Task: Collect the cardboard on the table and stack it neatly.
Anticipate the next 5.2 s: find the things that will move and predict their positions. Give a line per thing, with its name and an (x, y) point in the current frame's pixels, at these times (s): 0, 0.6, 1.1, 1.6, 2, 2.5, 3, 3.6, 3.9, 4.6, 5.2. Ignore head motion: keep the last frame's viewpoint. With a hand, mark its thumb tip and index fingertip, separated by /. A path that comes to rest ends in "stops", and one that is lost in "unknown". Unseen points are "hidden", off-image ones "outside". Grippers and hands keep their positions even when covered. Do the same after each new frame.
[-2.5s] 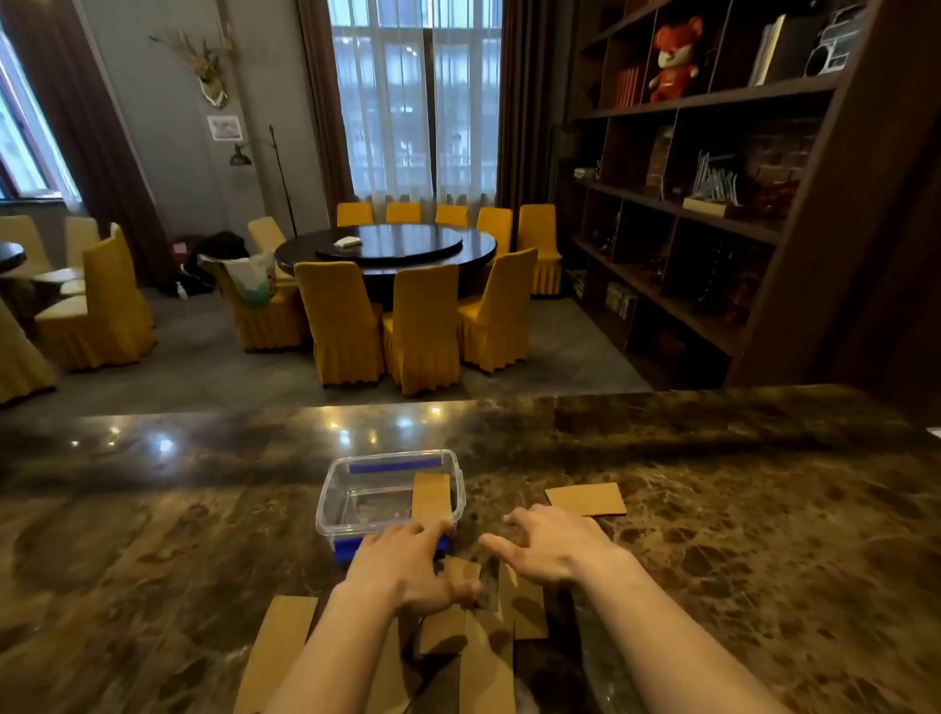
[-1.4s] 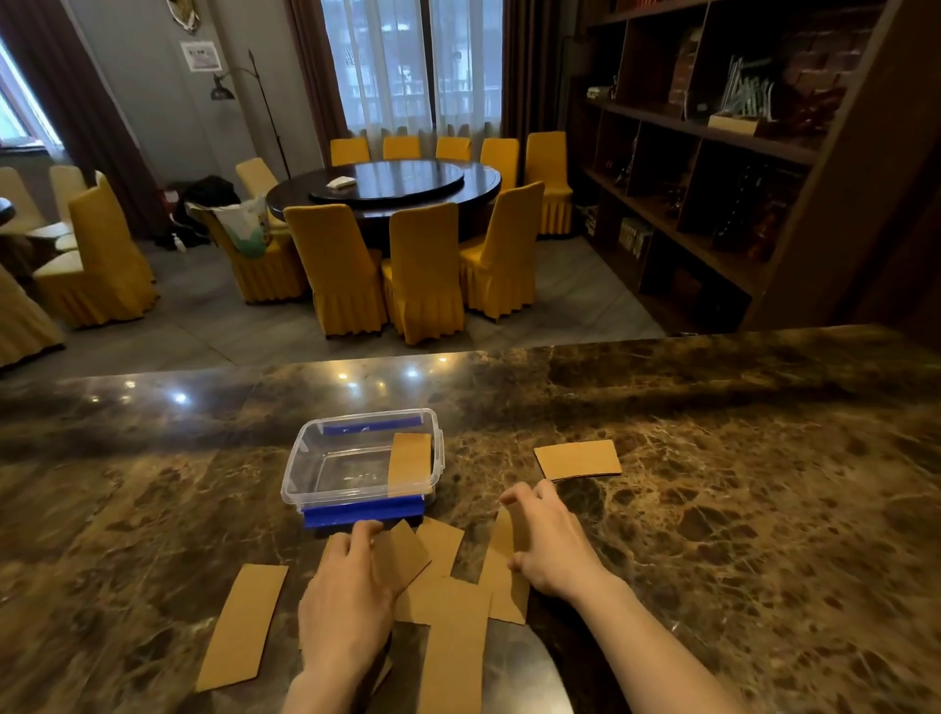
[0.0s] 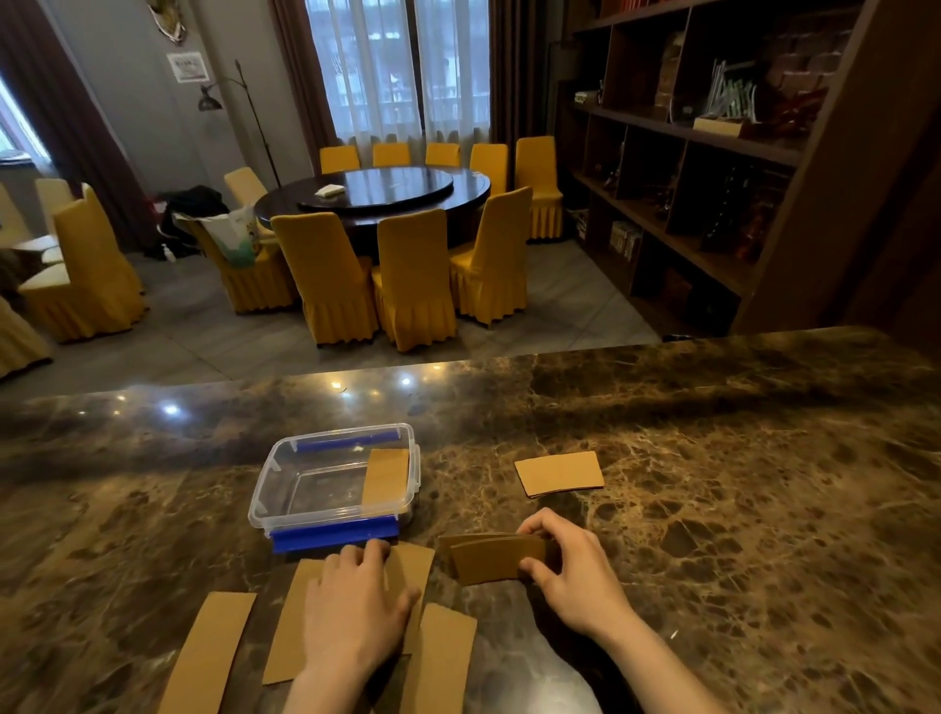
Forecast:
stack of brown cardboard pieces: (494, 556) (491, 572) (491, 564) (491, 561) (467, 575) (434, 583) (405, 593) (386, 612) (397, 599) (390, 596) (377, 589)
brown cardboard piece: (404, 586) (427, 544) hidden hidden hidden hidden hidden hidden hidden hidden hidden
brown cardboard piece: (441, 660) (441, 660) (441, 660) (424, 607) (441, 541) hidden hidden hidden hidden hidden hidden
brown cardboard piece: hidden outside outside outside outside outside outside (382, 578) hidden hidden hidden
brown cardboard piece: (296, 621) (296, 621) (296, 621) (296, 621) (296, 621) (296, 621) (296, 621) (296, 621) (313, 609) (389, 556) hidden
left hand: (423, 580)/(395, 533) (406, 553)/(418, 514) (466, 556)/(445, 524) (433, 626)/(429, 583) (428, 542)/(447, 513) (393, 557)/(396, 525) outside/(339, 670) (359, 583)/(381, 558) (322, 575)/(303, 548) (351, 558)/(371, 529) (367, 615)/(354, 558)
right hand: (521, 560)/(518, 541) (518, 562)/(513, 555) (511, 561)/(503, 547) (514, 555)/(510, 546) (487, 568)/(481, 555) (460, 579)/(452, 559) (438, 591)/(430, 572) (418, 609)/(406, 556) (431, 594)/(420, 572) (422, 596)/(421, 556) (406, 598)/(399, 550)

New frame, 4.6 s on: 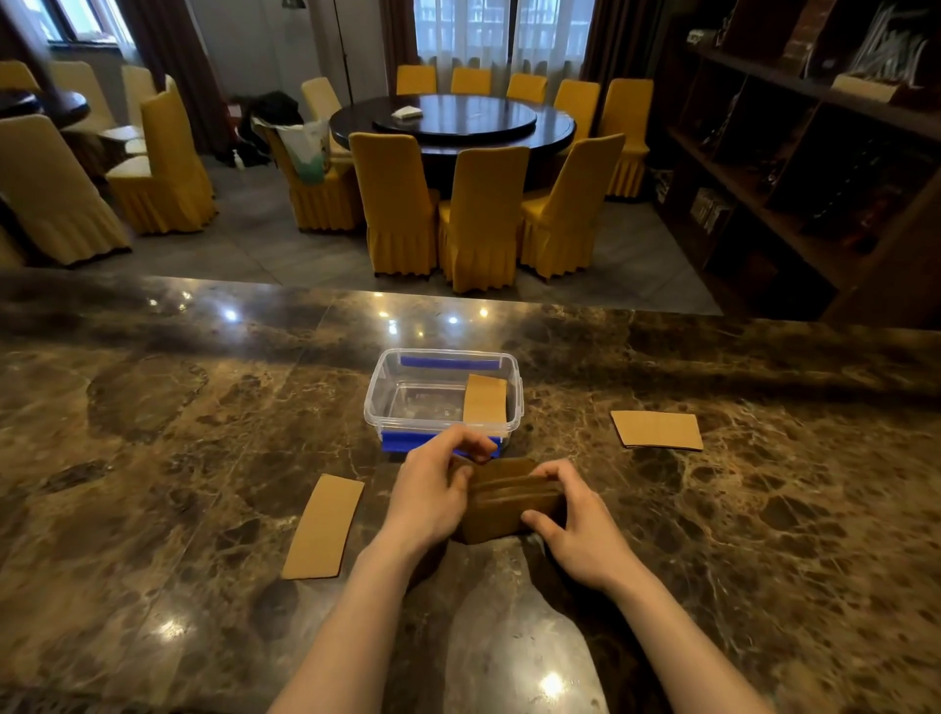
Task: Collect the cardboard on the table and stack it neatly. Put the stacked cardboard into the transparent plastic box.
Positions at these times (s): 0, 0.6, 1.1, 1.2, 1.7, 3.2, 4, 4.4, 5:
stack of brown cardboard pieces: (509, 506) (494, 499) (484, 504) (485, 507) (556, 483) (634, 452) (573, 497) stops
brown cardboard piece: (324, 526) (324, 526) (352, 498) (368, 489) hidden hidden hidden hidden hidden
left hand: (466, 467)/(491, 444) (475, 520)/(469, 467) (357, 515)/(330, 469) (359, 500)/(358, 457) (543, 495)/(566, 440) (611, 476)/(611, 411) (524, 459)/(532, 443) (508, 458)/(523, 444) (586, 535)/(582, 482)
right hand: (526, 514)/(530, 479) (510, 513)/(510, 469) (504, 509)/(501, 480) (505, 512)/(500, 485) (566, 498)/(564, 447) (648, 465)/(660, 427) (607, 464)/(598, 492) (609, 456)/(597, 480) (623, 425)/(597, 451)

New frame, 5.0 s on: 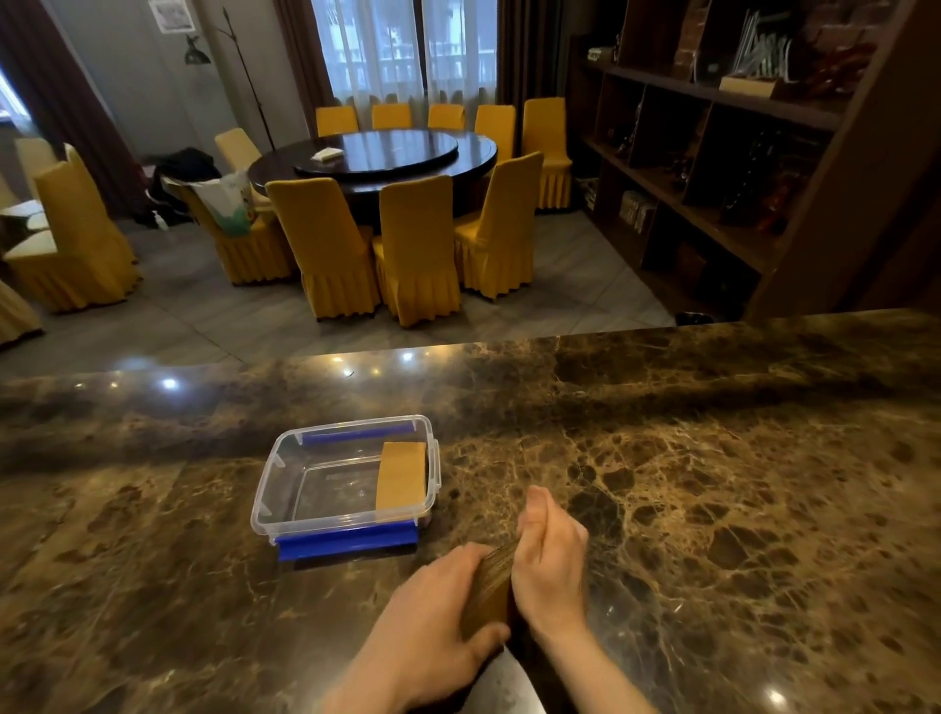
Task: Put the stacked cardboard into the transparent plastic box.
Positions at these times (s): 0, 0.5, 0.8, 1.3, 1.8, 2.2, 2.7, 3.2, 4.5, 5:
stack of brown cardboard pieces: (493, 586) (477, 560) (462, 576) (479, 577) (461, 576) (459, 575) (454, 562) (453, 567) (332, 449) (338, 463)
left hand: (515, 630)/(508, 560) (488, 590)/(477, 538) (460, 560)/(456, 528) (448, 529)/(468, 544) (431, 545)/(444, 569) (431, 540)/(466, 537) (403, 532)/(445, 531) (406, 537)/(442, 535) (329, 456)/(331, 445) (330, 448)/(318, 448)
right hand: (538, 492)/(516, 524) (503, 508)/(481, 506) (493, 518)/(469, 541) (493, 534)/(479, 514) (479, 538)/(460, 568) (475, 537)/(456, 564) (476, 523)/(453, 554) (473, 533)/(454, 560) (341, 443)/(354, 413) (347, 460)/(361, 433)

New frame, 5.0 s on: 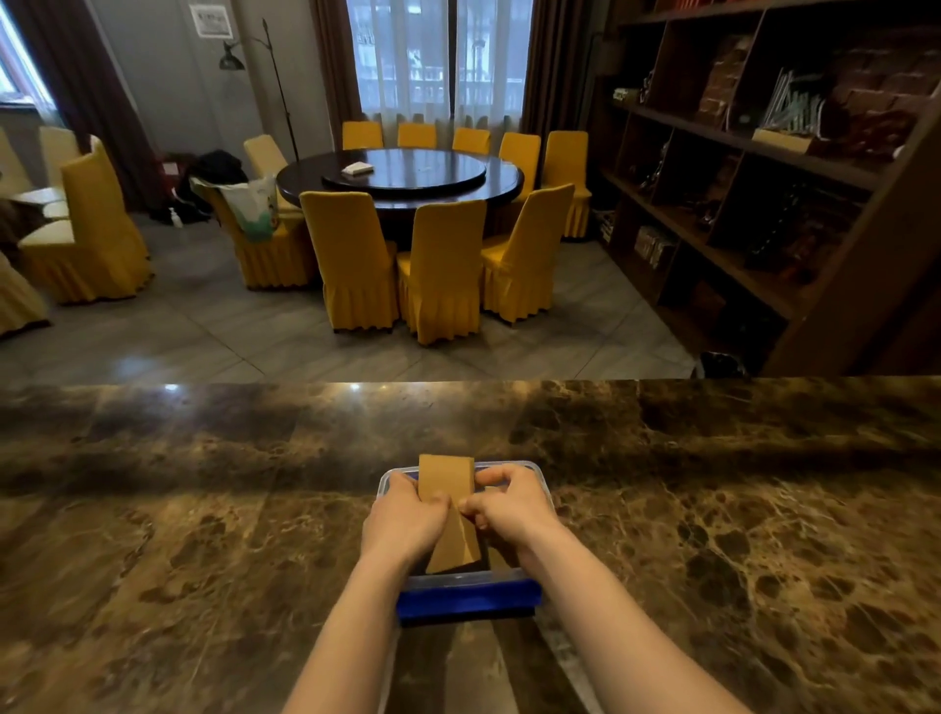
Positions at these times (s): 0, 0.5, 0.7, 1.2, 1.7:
stack of brown cardboard pieces: (450, 509) (453, 510) (453, 512) (461, 515) (462, 530)
left hand: (441, 492)/(424, 490) (448, 511)/(408, 478) (449, 513)/(403, 478) (456, 521)/(421, 494) (446, 504)/(439, 487)
right hand: (462, 507)/(475, 478) (463, 522)/(475, 498) (456, 518)/(471, 501) (468, 520)/(485, 500) (463, 514)/(475, 494)

